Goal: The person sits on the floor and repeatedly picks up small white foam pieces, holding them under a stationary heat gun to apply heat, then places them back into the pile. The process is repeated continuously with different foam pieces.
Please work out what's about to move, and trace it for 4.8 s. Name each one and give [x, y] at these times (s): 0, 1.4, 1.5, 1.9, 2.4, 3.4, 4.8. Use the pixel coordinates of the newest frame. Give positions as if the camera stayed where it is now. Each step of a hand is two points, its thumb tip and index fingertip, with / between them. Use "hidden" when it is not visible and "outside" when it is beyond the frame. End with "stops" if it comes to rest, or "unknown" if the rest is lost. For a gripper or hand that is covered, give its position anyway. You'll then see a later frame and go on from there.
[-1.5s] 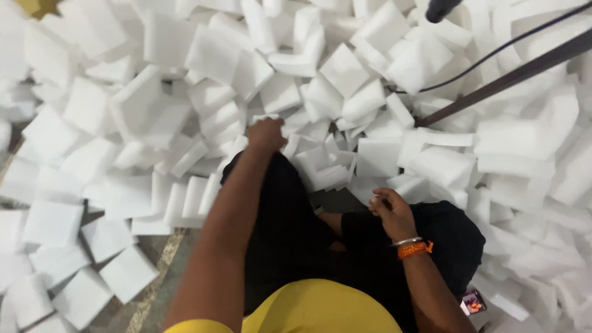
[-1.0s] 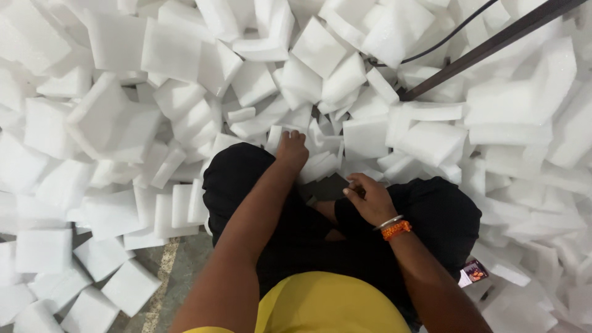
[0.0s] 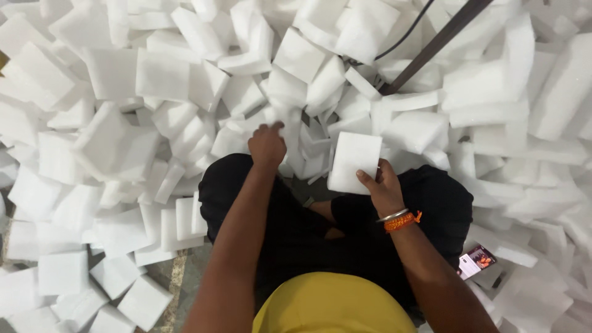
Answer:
white L-shaped foam piece: [355, 163] [370, 154] [369, 154] [371, 154] [366, 179] [357, 177] [365, 96]
white foam square: [326, 83] [326, 83] [326, 83] [291, 114] [329, 175] [322, 173] [323, 100]
left hand: [277, 141]/[279, 134] [324, 117]/[332, 96] [321, 112]/[329, 91] [278, 136]/[278, 125] [319, 177]/[314, 156] [319, 169]/[314, 139] [316, 86]/[318, 61]
right hand: [359, 174]/[366, 163] [383, 163]/[387, 148] [381, 162]/[386, 147] [384, 160]/[387, 144] [368, 189]/[387, 154] [366, 177]/[386, 144] [376, 85]/[395, 48]

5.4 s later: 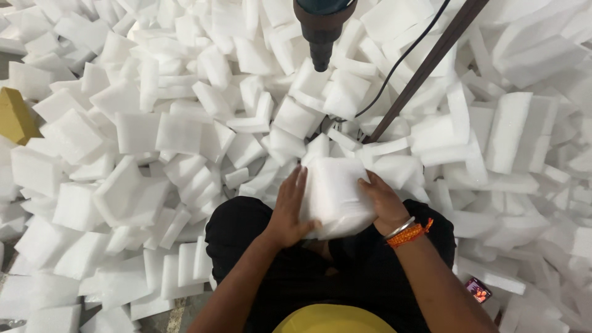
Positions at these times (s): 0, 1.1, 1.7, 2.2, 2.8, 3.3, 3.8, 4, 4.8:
white L-shaped foam piece: [344, 194] [337, 149] [338, 79] [335, 146] [349, 189] [345, 175] [331, 102] [329, 113] [332, 161]
white foam square: [313, 196] [307, 150] [298, 86] [307, 150] [318, 196] [311, 168] [290, 97] [292, 101] [296, 161]
left hand: [321, 219]/[302, 168] [299, 143]/[303, 130] [275, 69]/[290, 65] [299, 146]/[295, 122] [326, 233]/[299, 176] [316, 186]/[301, 141] [295, 107]/[297, 80] [295, 122]/[293, 81] [297, 152]/[297, 141]
right hand: [359, 179]/[355, 168] [340, 139]/[354, 118] [339, 59]/[351, 33] [338, 139]/[349, 115] [362, 171]/[356, 160] [353, 149]/[364, 132] [348, 75]/[355, 56] [344, 87]/[350, 68] [349, 169]/[356, 127]

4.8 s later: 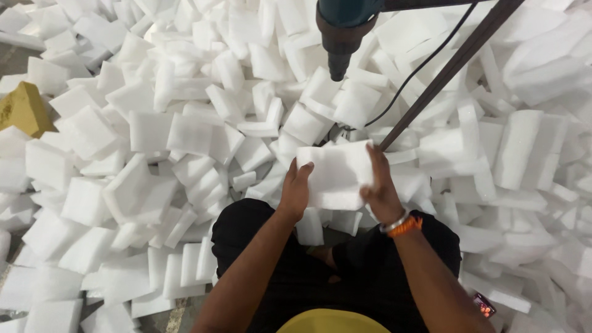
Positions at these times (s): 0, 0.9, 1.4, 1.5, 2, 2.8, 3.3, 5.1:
white L-shaped foam piece: [344, 176] [348, 115] [346, 120] [344, 139] [289, 209] hidden hidden hidden
white foam square: [308, 174] [315, 105] [317, 115] [317, 129] [254, 216] hidden hidden hidden
white L-shaped foam piece: [310, 225] [310, 225] [310, 225] [310, 225] [310, 225] [310, 225] [336, 224] [334, 238]
left hand: [310, 165]/[309, 154] [320, 108]/[303, 78] [323, 112]/[307, 89] [325, 132]/[308, 108] [254, 216]/[244, 205] [237, 217]/[230, 205] [342, 247]/[322, 213] [294, 203]/[288, 185]
right hand: [362, 186]/[370, 144] [356, 115]/[361, 97] [350, 117]/[359, 101] [346, 137]/[354, 119] [305, 247]/[297, 219] [350, 234]/[349, 221] [342, 236]/[345, 221] [342, 234]/[342, 222]

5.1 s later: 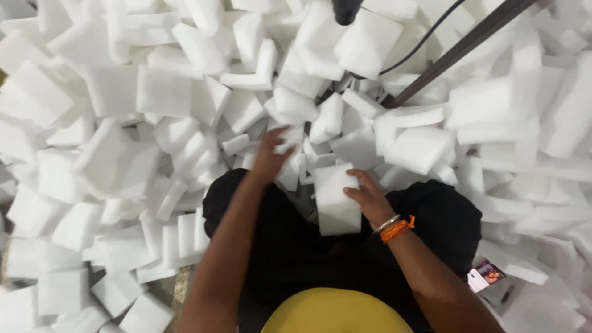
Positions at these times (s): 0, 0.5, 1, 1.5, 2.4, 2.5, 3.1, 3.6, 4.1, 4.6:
white L-shaped foam piece: [337, 199] [337, 195] [356, 185] [361, 203] [395, 88] [404, 52] [391, 46] [388, 139] [400, 202] [402, 167]
white foam square: [327, 118] [299, 115] [320, 190] [325, 200] [343, 90] [344, 66] [331, 53] [342, 141] [345, 203] [347, 163]
left hand: [290, 152]/[283, 130] [295, 131]/[288, 124] [305, 184]/[305, 156] [335, 202]/[320, 167] [335, 80]/[345, 56] [333, 46]/[343, 22] [311, 35]/[318, 4] [326, 124]/[327, 89] [357, 241]/[314, 153] [346, 161]/[325, 114]
right hand: [346, 191]/[346, 175] [344, 195]/[347, 172] [363, 204]/[377, 163] [366, 209]/[384, 177] [418, 79]/[412, 56] [430, 42]/[426, 13] [409, 24]/outside [388, 115]/[399, 83] [428, 138]/[406, 124] [409, 147]/[425, 112]

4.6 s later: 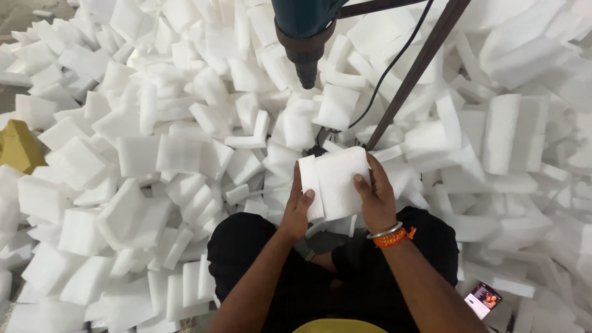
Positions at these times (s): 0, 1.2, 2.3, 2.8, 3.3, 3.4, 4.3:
white L-shaped foam piece: [344, 182] [329, 100] [340, 188] [344, 211] [326, 167] [319, 150] [317, 154]
white foam square: [311, 187] [296, 114] [309, 194] [313, 202] [293, 154] [286, 136] [279, 153]
left hand: [313, 190]/[298, 164] [281, 94]/[286, 89] [317, 216]/[291, 174] [304, 201]/[308, 185] [302, 171]/[291, 135] [293, 150]/[287, 117] [287, 150]/[287, 140]
right hand: [355, 177]/[363, 155] [341, 77]/[348, 59] [354, 180]/[355, 162] [348, 197]/[362, 166] [337, 141]/[344, 126] [333, 123]/[339, 107] [323, 191]/[327, 154]

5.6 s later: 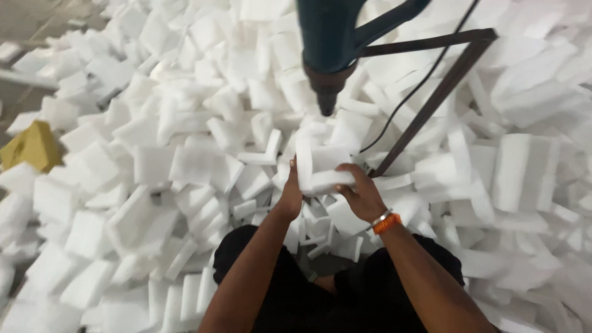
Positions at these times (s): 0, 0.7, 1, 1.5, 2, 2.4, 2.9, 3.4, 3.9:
white L-shaped foam piece: [331, 173] outside hidden hidden hidden hidden hidden hidden hidden
white foam square: [304, 161] outside hidden hidden hidden hidden hidden hidden hidden
white foam corner piece: [139, 225] [139, 225] [139, 225] [139, 225] [147, 216] [178, 213] [303, 244] [306, 266] [309, 259]
left hand: [291, 163]/[303, 156] [3, 315]/[17, 302] [108, 287]/[105, 285] [152, 226]/[131, 223] [157, 237]/[145, 227] [168, 241]/[168, 235] [289, 245]/[291, 237] [298, 265]/[301, 257] [285, 234]/[281, 225]
right hand: [334, 187]/[337, 170] [348, 232]/[353, 217] [340, 236]/[343, 224] [341, 237]/[344, 226] [340, 239]/[343, 230] [337, 237]/[338, 226] [354, 239]/[369, 219] [335, 281]/[335, 247] [353, 254]/[353, 246]

